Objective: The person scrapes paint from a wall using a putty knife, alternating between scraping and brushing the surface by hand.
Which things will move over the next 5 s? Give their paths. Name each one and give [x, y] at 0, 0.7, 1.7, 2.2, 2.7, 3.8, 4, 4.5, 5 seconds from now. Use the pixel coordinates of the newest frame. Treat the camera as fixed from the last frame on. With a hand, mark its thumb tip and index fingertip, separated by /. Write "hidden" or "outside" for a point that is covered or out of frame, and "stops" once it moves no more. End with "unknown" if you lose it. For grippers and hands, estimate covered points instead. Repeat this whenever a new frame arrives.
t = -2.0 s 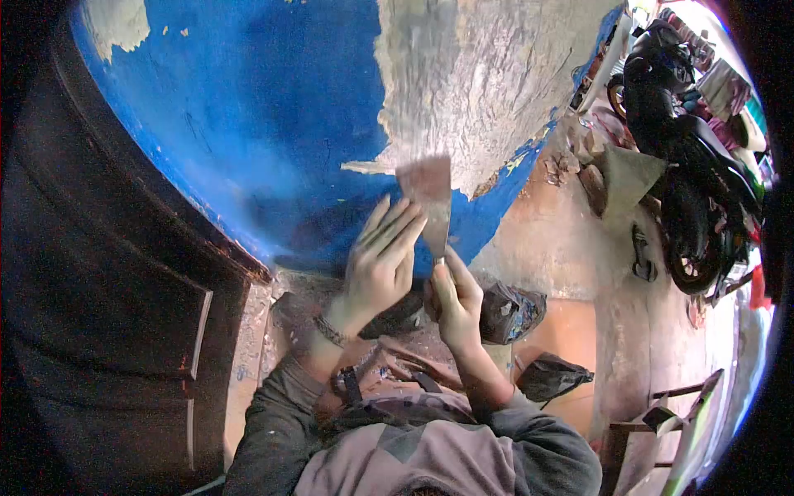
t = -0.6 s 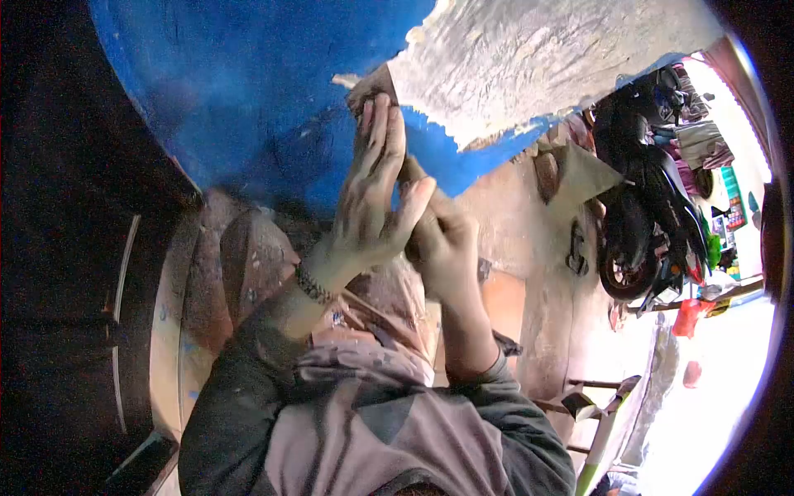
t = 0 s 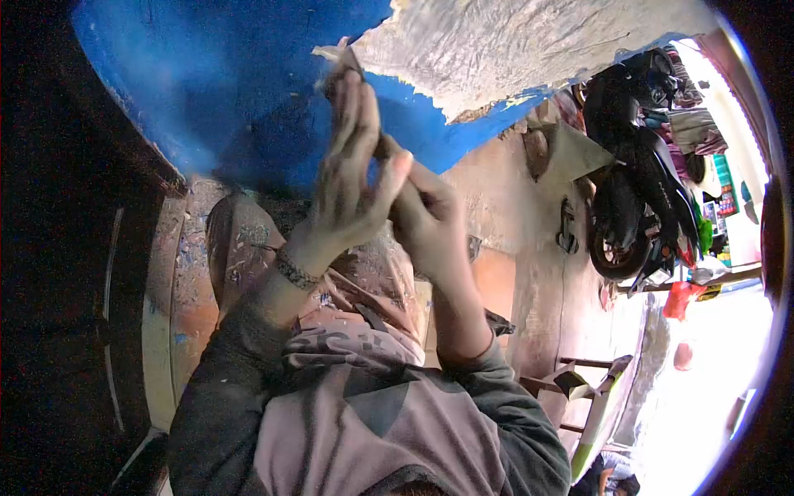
metal putty knife: [371, 122] [421, 122] [333, 111] [385, 165] [433, 157] [424, 146] [416, 140] [412, 136] [408, 78]
left hand: [410, 160]/[369, 85] [417, 169]/[398, 95] unknown
right hand: [395, 172]/[388, 146] [428, 186]/[422, 158] [352, 155]/[350, 124] [392, 218]/[398, 173] [423, 216]/[443, 170] [440, 190]/[426, 155] [434, 192]/[419, 152] [436, 180]/[412, 157] [425, 144]/[405, 142]

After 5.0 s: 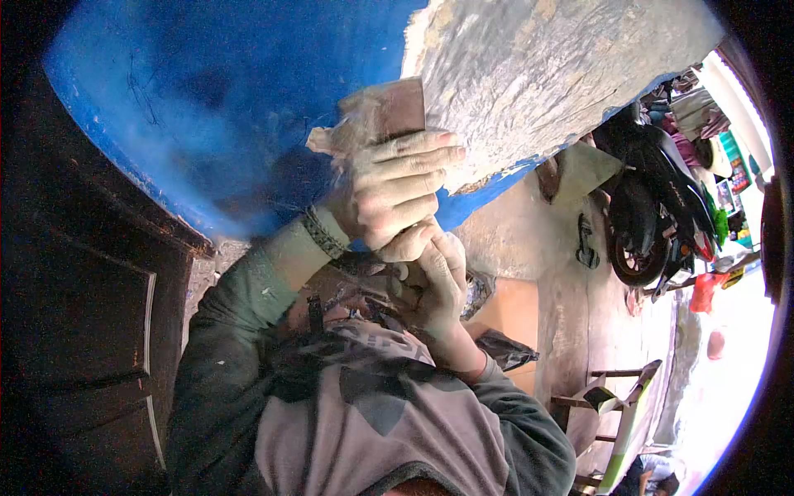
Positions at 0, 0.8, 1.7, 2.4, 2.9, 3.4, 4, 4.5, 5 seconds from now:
metal putty knife: [404, 180] [414, 205] [426, 180] [418, 167] [424, 157] [427, 184] [411, 187] [410, 200] [407, 205]
left hand: [430, 223]/[418, 198] [437, 237]/[426, 218] [448, 227]/[447, 200] [440, 222]/[435, 192] [453, 210]/[445, 177] [451, 225]/[436, 196] [437, 235]/[424, 208] [444, 230]/[435, 200] [436, 227]/[430, 206]
right hand: [426, 241]/[409, 238] [434, 257]/[399, 239] [446, 239]/[413, 203] [432, 234]/[401, 195] [441, 225]/[403, 191] [435, 240]/[406, 200] [425, 259]/[401, 216] [431, 258]/[397, 222] [426, 262]/[401, 227]

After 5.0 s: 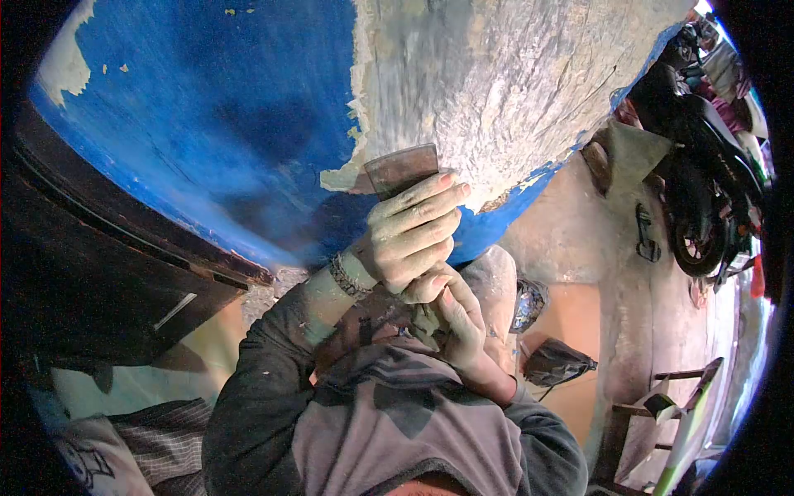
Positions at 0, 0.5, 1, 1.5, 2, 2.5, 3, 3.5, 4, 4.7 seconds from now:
metal putty knife: [417, 236] [424, 232] [410, 216] [426, 231] [428, 238] [419, 229] [410, 206] [412, 238] [412, 239] [405, 234]
left hand: [437, 259]/[439, 235] [436, 255]/[434, 230] [427, 241]/[428, 212] [442, 250]/[442, 229] [443, 259]/[443, 234] [430, 253]/[430, 228] [431, 242]/[427, 211] [433, 256]/[429, 234] [431, 256]/[427, 240] [419, 252]/[419, 238]
right hand: [443, 290]/[420, 255] [455, 283]/[436, 246] [441, 270]/[424, 240] [452, 305]/[453, 253] [446, 312]/[447, 259] [425, 298]/[430, 255] [439, 285]/[424, 249] [431, 294]/[426, 258] [425, 299]/[425, 260] [419, 299]/[412, 256]

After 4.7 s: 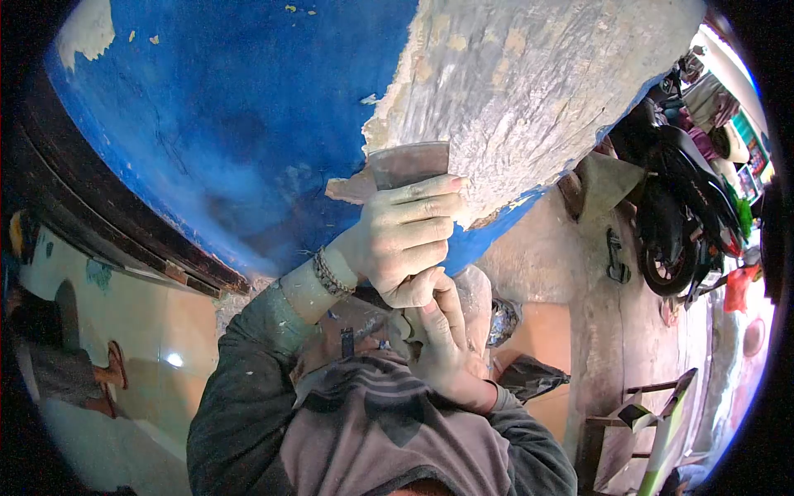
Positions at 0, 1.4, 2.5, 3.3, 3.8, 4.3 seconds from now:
metal putty knife: [413, 242] [414, 227] [413, 226] [413, 216] [409, 221] [433, 183]
left hand: [428, 258]/[425, 246] [429, 240]/[428, 231] [430, 242]/[427, 231] [423, 232]/[431, 222] [436, 234]/[431, 219] [459, 210]/[452, 195]
right hand: [424, 301]/[416, 263] [428, 284]/[417, 254] [424, 289]/[412, 253] [426, 278]/[412, 247] [426, 271]/[412, 243] [449, 252]/[428, 216]

